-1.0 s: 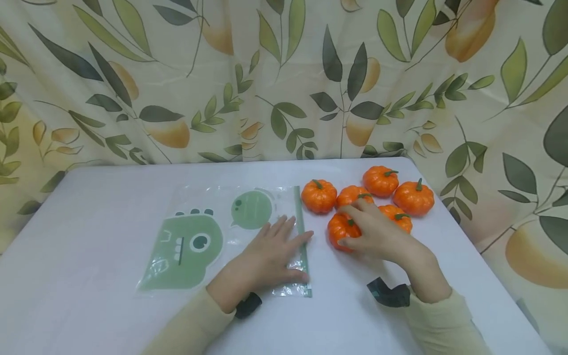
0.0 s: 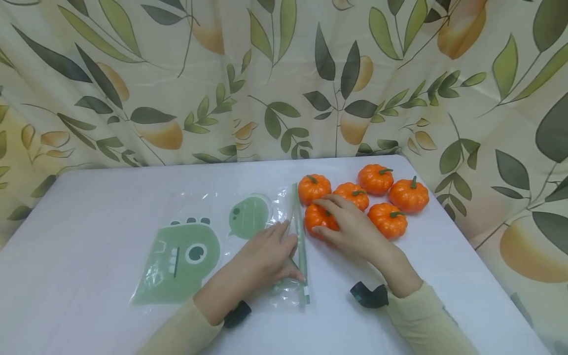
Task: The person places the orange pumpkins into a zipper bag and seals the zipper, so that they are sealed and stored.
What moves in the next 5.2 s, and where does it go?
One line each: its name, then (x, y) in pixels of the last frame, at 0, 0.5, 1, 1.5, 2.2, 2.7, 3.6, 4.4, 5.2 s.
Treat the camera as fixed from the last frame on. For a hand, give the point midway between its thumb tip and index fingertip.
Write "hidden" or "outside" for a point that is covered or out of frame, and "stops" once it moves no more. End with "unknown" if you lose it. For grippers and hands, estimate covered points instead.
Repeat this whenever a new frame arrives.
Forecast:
small orange pumpkin: (322, 220) (314, 218) (302, 218) (292, 219) (285, 219) (285, 216) (265, 215) stops
left hand: (306, 266) (305, 265) (305, 257) (308, 256) (304, 264) (302, 277) (316, 262) (312, 258) (310, 256)
right hand: (324, 217) (322, 219) (315, 222) (312, 221) (306, 222) (308, 220) (303, 222) (316, 187) (317, 196)

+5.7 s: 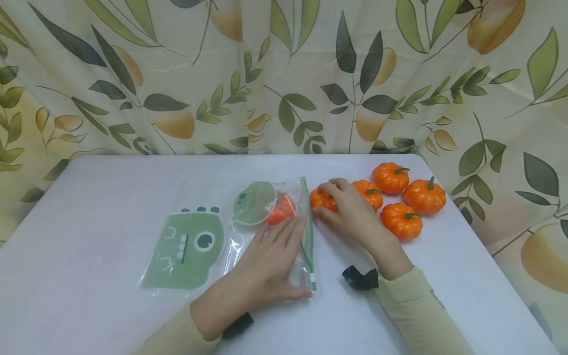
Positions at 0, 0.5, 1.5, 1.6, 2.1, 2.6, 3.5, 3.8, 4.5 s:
small orange pumpkin: (325, 201) (328, 206) (319, 215) (316, 214) (308, 212) (302, 212) (292, 211) (292, 211) (287, 209)
right hand: (327, 201) (334, 205) (330, 214) (328, 213) (321, 212) (320, 214) (319, 215) (322, 220) (314, 218)

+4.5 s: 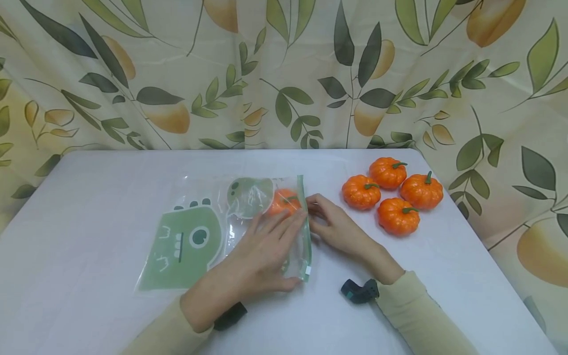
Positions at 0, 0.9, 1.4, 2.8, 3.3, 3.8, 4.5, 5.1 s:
clear zipper bag with green dinosaur print: (227, 229) (226, 226) (224, 226) (228, 223) (228, 223) (226, 223) (235, 238) (240, 243)
small orange pumpkin: hidden (231, 192) (231, 192) (231, 192) (231, 192) (226, 191) (220, 201) (220, 205)
small orange pumpkin: (284, 205) (276, 210) (271, 204) (271, 204) (271, 204) (266, 202) (260, 209) (259, 210)
small orange pumpkin: (360, 191) (360, 191) (359, 192) (326, 198) (313, 204) (302, 206) (300, 205) (298, 209)
left hand: (313, 245) (310, 246) (306, 249) (301, 247) (301, 247) (297, 251) (303, 268) (304, 275)
right hand: (312, 213) (343, 191) (371, 184) (335, 197) (321, 205) (318, 206) (319, 207) (320, 211)

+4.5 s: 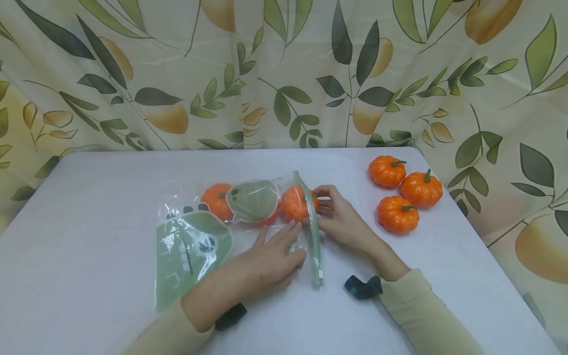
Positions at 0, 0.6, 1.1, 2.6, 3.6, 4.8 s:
clear zipper bag with green dinosaur print: (234, 238) (239, 243) (235, 236) (242, 237) (254, 229) (259, 225)
small orange pumpkin: (219, 201) (219, 205) (218, 200) (206, 204) (219, 192) (221, 191)
small orange pumpkin: (259, 208) (258, 209) (256, 205) (245, 204) (256, 201) (259, 201)
small orange pumpkin: (299, 204) (297, 208) (296, 208) (285, 201) (296, 204) (300, 202)
left hand: (302, 267) (304, 274) (305, 258) (308, 249) (311, 253) (349, 268)
right hand: (319, 206) (319, 210) (320, 209) (315, 210) (329, 204) (338, 205)

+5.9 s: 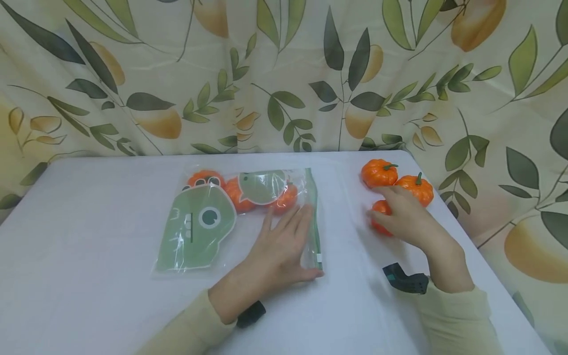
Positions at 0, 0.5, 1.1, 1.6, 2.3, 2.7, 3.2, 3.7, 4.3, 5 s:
small orange pumpkin: (388, 217) (378, 216) (345, 210) (331, 206) (319, 217) (315, 221) (311, 219) (307, 219) (298, 224) (284, 216)
left hand: (327, 239) (328, 238) (324, 232) (323, 233) (315, 235) (318, 237) (314, 238) (315, 234) (314, 230) (311, 229)
right hand: (378, 202) (379, 212) (351, 207) (335, 204) (337, 213) (329, 215) (327, 213) (326, 213) (325, 224) (321, 228)

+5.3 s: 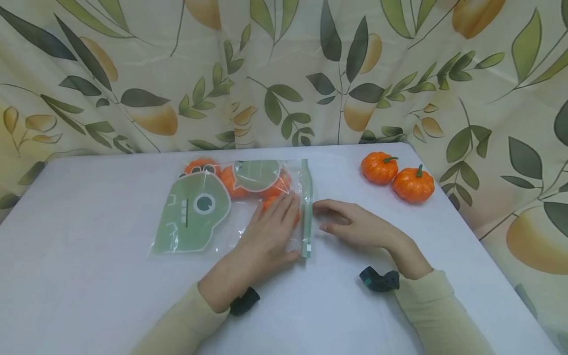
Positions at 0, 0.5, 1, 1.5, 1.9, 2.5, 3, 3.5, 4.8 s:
small orange pumpkin: (281, 211) (281, 211) (281, 211) (281, 211) (281, 211) (281, 211) (281, 211) (281, 211) (265, 209)
small orange pumpkin: (379, 168) (379, 168) (376, 167) (375, 169) (366, 177) (358, 183) (337, 192) (325, 205) (307, 216)
right hand: (326, 216) (369, 172) (379, 167) (381, 171) (373, 174) (365, 179) (345, 190) (334, 202) (319, 207)

